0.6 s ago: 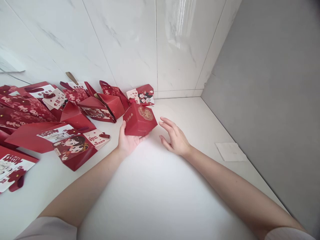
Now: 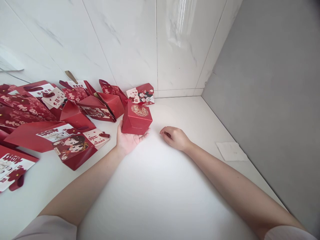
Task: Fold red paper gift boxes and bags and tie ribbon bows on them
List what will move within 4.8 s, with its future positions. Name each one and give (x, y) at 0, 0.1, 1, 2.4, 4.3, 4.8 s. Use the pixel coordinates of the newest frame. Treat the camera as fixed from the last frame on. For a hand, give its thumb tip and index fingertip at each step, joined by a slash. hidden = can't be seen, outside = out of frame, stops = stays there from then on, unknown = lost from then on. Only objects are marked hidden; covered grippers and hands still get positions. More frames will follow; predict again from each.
red gift box with gold emblem and ribbon bow: (137, 118) (137, 119) (139, 119) (150, 134) hidden hidden
left hand: (123, 119)/(142, 119) (124, 119)/(142, 119) (125, 119)/(142, 118) (124, 119)/(134, 117) unknown
right hand: (164, 135)/(161, 136) (164, 135)/(161, 136) (164, 135)/(161, 137) (174, 118)/(167, 118) (165, 144)/(162, 142) (164, 143)/(161, 142)

